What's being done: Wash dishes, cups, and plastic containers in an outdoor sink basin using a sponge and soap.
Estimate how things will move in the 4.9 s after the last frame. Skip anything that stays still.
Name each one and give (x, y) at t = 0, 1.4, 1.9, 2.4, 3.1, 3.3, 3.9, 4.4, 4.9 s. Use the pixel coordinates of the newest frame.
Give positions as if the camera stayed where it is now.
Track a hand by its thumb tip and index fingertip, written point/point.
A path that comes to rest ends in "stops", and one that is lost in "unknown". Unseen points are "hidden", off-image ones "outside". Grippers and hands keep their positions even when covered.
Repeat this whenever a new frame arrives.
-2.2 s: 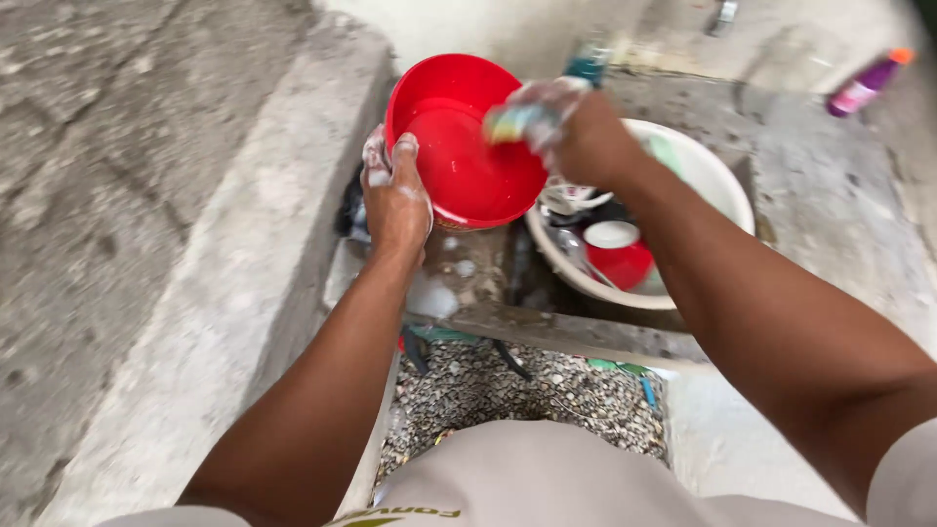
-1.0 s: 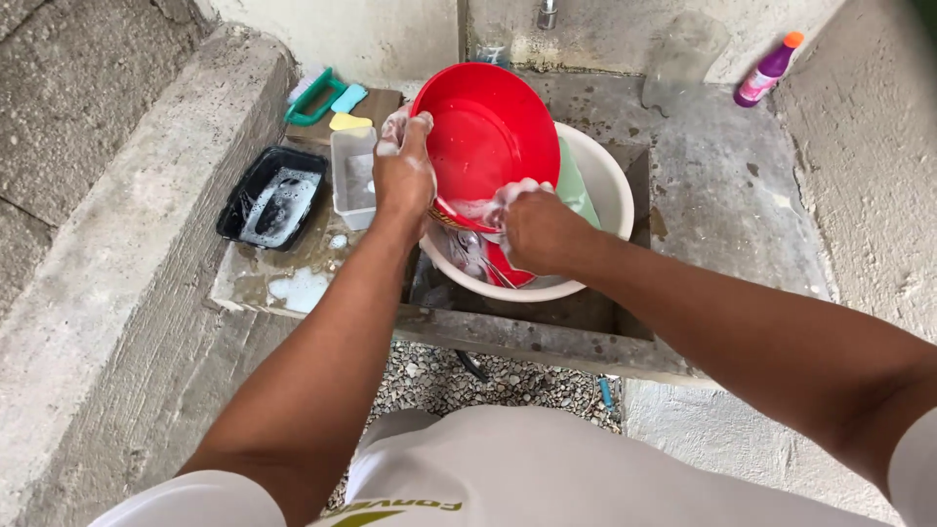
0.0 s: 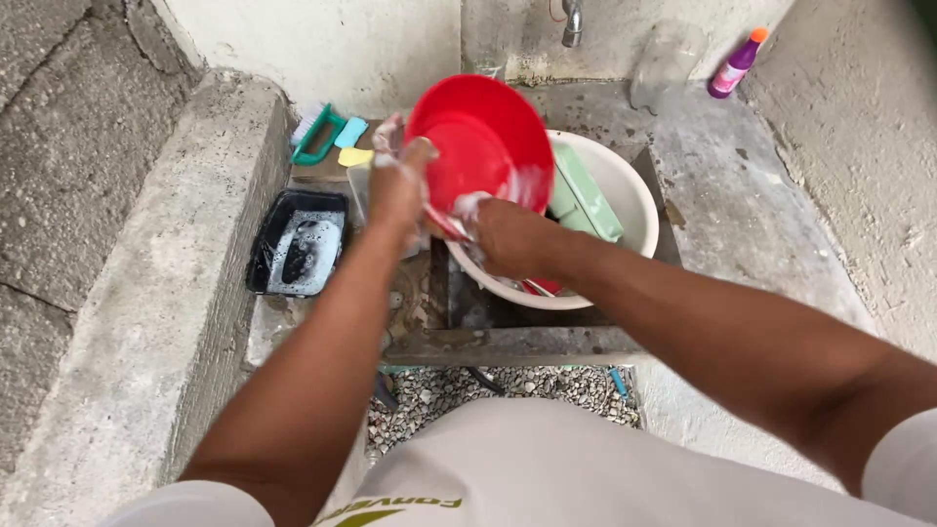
red plastic cookie tub: (480, 152) (488, 159) (502, 171) (500, 153) (505, 159) (531, 148) (510, 171) (513, 178) (522, 180)
soapy yellow-green sponge: (467, 221) (493, 222) (480, 242) (517, 218) (528, 215) (529, 217) (533, 223) stops
left hand: (423, 137)/(389, 111) (436, 157)/(420, 143) (454, 167)/(435, 161) (450, 145)/(456, 156) (458, 145)/(462, 162) (463, 148)/(450, 148) (463, 151)/(467, 166) (464, 160)/(428, 148) (479, 170)/(439, 156)
right hand: (481, 245)/(460, 225) (501, 250)/(494, 238) (483, 265)/(485, 251) (513, 241)/(510, 232) (515, 249)/(512, 227) (503, 239)/(503, 226) (532, 249)/(529, 244) (526, 260)/(517, 250) (508, 263)/(501, 245)

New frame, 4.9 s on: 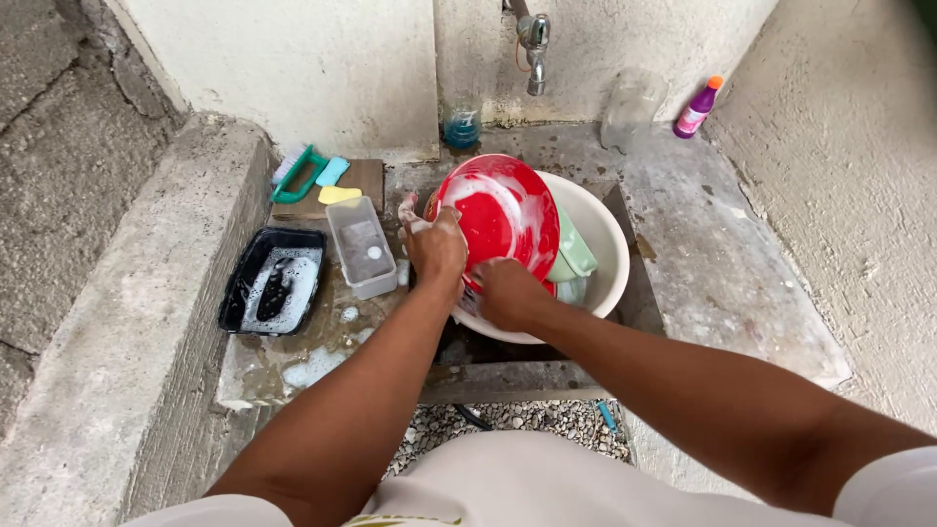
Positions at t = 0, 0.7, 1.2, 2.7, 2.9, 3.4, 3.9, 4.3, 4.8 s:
red plastic cookie tub: (495, 220) (483, 217) (487, 204) (487, 199) (459, 199) (469, 202) (459, 228) (498, 228) (514, 236)
soapy yellow-green sponge: (511, 262) (516, 257) (486, 262) (453, 266) (476, 261) (459, 267) (493, 277) (487, 245) (496, 225)
left hand: (452, 211)/(415, 198) (435, 200)/(439, 214) (441, 199)/(441, 206) (420, 191)/(402, 191) (408, 194)/(382, 181) (409, 197)/(393, 201) (406, 208)/(417, 216) (446, 218)/(465, 236) (453, 229)/(464, 256)
right hand: (485, 301)/(478, 283) (510, 289)/(512, 284) (486, 290)/(489, 275) (461, 286)/(457, 279) (481, 280)/(465, 279) (464, 284)/(453, 283) (485, 290)/(472, 284) (496, 265)/(495, 235) (501, 240)/(511, 236)

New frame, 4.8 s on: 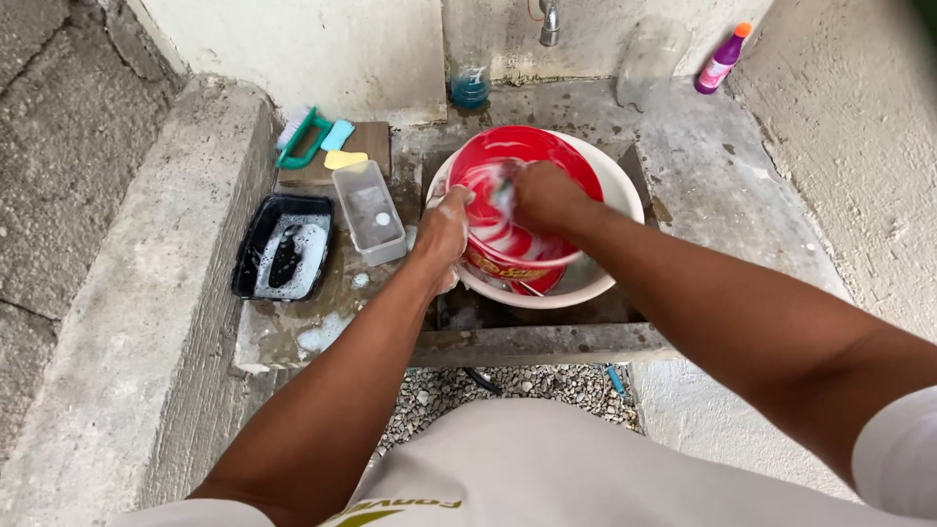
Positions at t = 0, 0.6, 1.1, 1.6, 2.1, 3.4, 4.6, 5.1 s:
red plastic cookie tub: (523, 203) (511, 208) (509, 203) (521, 201) (510, 191) (493, 204) (494, 192) (495, 163)
soapy yellow-green sponge: (504, 192) (503, 204) (477, 241) (510, 188) (466, 220) (476, 253) (492, 232) (472, 202)
left hand: (458, 196)/(470, 224) (453, 202)/(460, 227) (452, 202)/(455, 229) (455, 185)/(464, 226) (450, 172)/(451, 194) (435, 166)/(429, 181) (433, 167)/(445, 218) (437, 140)/(455, 189)
right hand: (509, 208)/(519, 204) (496, 223)/(493, 196) (500, 248)/(507, 228) (509, 221)/(514, 206) (478, 222)/(478, 219) (481, 263)/(494, 263) (483, 248)/(473, 215) (469, 216)/(457, 200)

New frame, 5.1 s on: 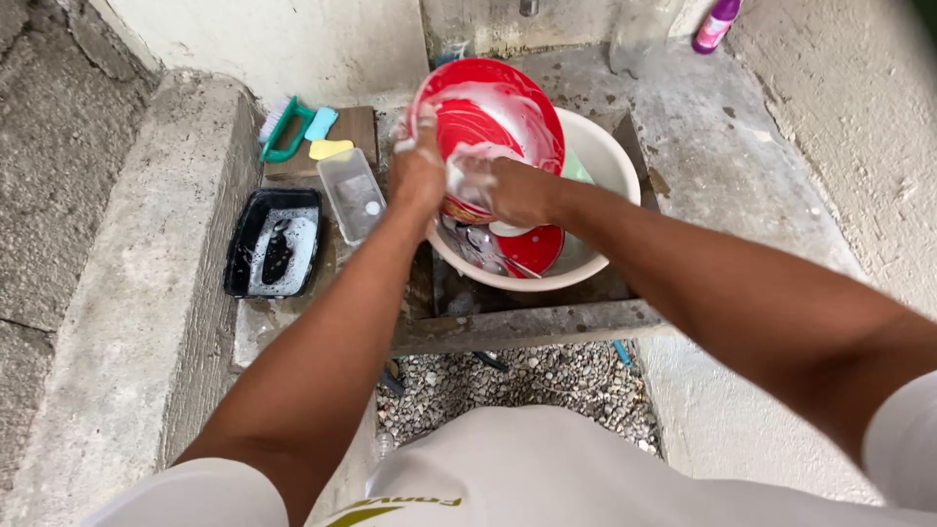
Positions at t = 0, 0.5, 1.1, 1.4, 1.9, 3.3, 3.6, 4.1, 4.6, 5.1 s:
red plastic cookie tub: (488, 138) (491, 173) (525, 157) (495, 193) (512, 188) (498, 207) (511, 176) (499, 198) (511, 168) (485, 201)
soapy yellow-green sponge: (466, 179) (498, 161) (555, 57) (498, 123) (538, 118) (492, 138) (566, 104) (494, 123) (574, 104) (488, 128)
left hand: (426, 115)/(448, 166) (422, 128)/(445, 146) (484, 82)/(479, 120) (456, 86)/(462, 133) (458, 96)/(456, 151) (453, 92)/(461, 159) (443, 114)/(440, 104) (455, 69)/(462, 140) (430, 63)/(442, 130) (446, 68)/(460, 140)
right hand: (462, 194)/(450, 178) (474, 204)/(487, 163) (525, 88)/(533, 79) (493, 125)/(496, 104) (528, 118)/(530, 100) (500, 135)/(504, 119) (565, 99)/(556, 96) (508, 112)/(507, 105) (557, 104)/(540, 98) (496, 119)/(500, 112)

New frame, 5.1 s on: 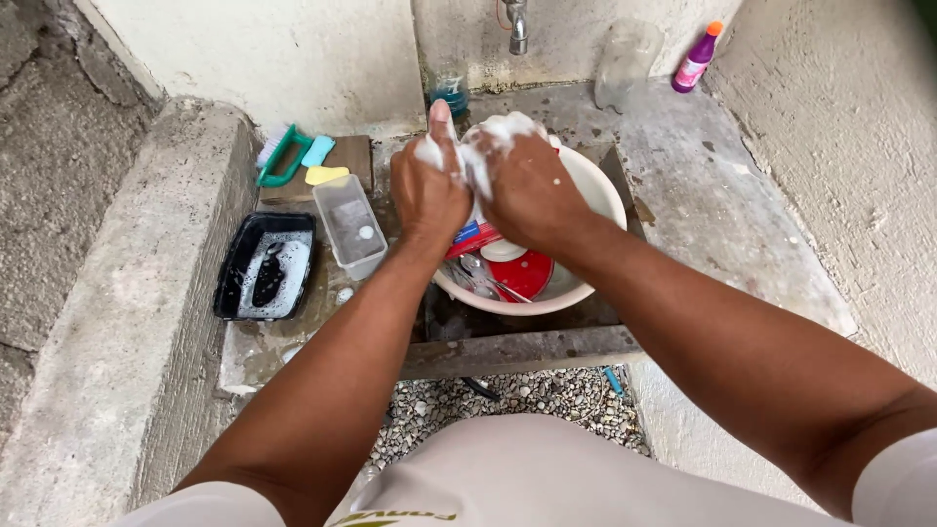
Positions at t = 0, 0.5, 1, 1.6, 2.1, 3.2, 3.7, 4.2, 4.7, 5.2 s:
red plastic cookie tub: (476, 230) (496, 187) (466, 214) (484, 206) (489, 195) (487, 200) (478, 194) (468, 223) (484, 206) (483, 215)
soapy yellow-green sponge: (479, 161) (552, 121) (471, 137) (490, 127) (507, 120) (509, 132) (538, 146) (458, 151) (504, 134) (464, 133)
left hand: (439, 105)/(452, 171) (414, 109)/(433, 140) (427, 90)/(439, 129) (444, 86)/(456, 142) (445, 112)/(453, 151) (421, 99)/(440, 155) (369, 115)/(411, 164) (414, 107)/(439, 166) (417, 127)/(428, 173) (435, 117)/(452, 165)
right hand: (486, 153)/(491, 146) (522, 123)/(514, 134) (490, 123)/(490, 125) (505, 133)/(512, 111) (498, 120)/(502, 124) (492, 148)/(486, 130) (528, 131)/(516, 127) (464, 150)/(474, 137) (495, 129)/(495, 123) (457, 139)/(465, 131)

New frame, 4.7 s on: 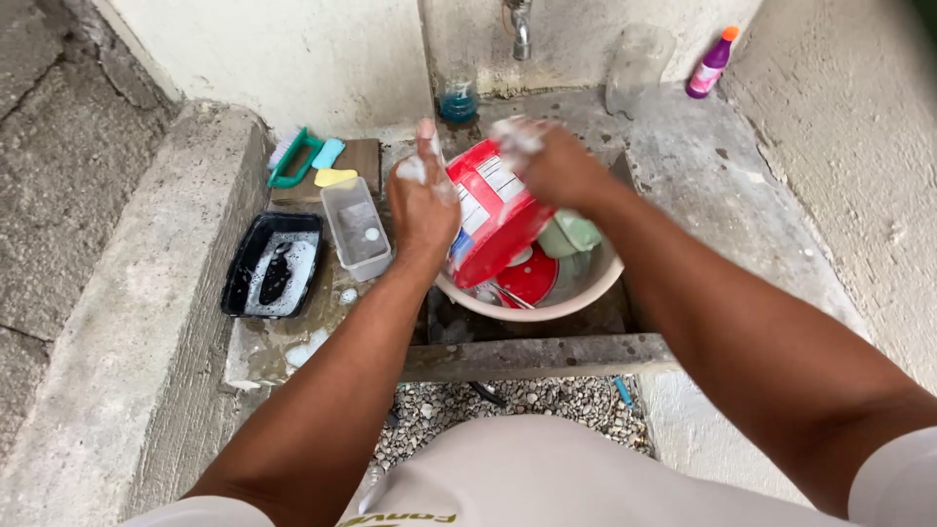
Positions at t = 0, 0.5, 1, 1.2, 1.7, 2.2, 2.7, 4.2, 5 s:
red plastic cookie tub: (495, 212) (494, 221) (475, 228) (500, 207) (507, 196) (499, 205) (490, 216) (496, 237) (501, 188)
soapy yellow-green sponge: (515, 142) (476, 141) (480, 169) (534, 142) (547, 129) (534, 151) (513, 160) (492, 161) (590, 193)
left hand: (430, 135)/(440, 180) (448, 125)/(464, 172) (426, 141)/(436, 180) (430, 139)/(444, 196) (422, 134)/(437, 191) (435, 129)/(442, 193) (444, 134)/(447, 192) (460, 148)/(463, 200) (377, 152)/(411, 184)
right hand: (506, 137)/(507, 131) (469, 147)/(477, 139) (484, 151)/(494, 135) (518, 152)/(521, 154) (539, 117)/(524, 115) (522, 167)/(527, 166) (509, 173)/(517, 173) (487, 167)/(488, 145) (589, 153)/(553, 167)

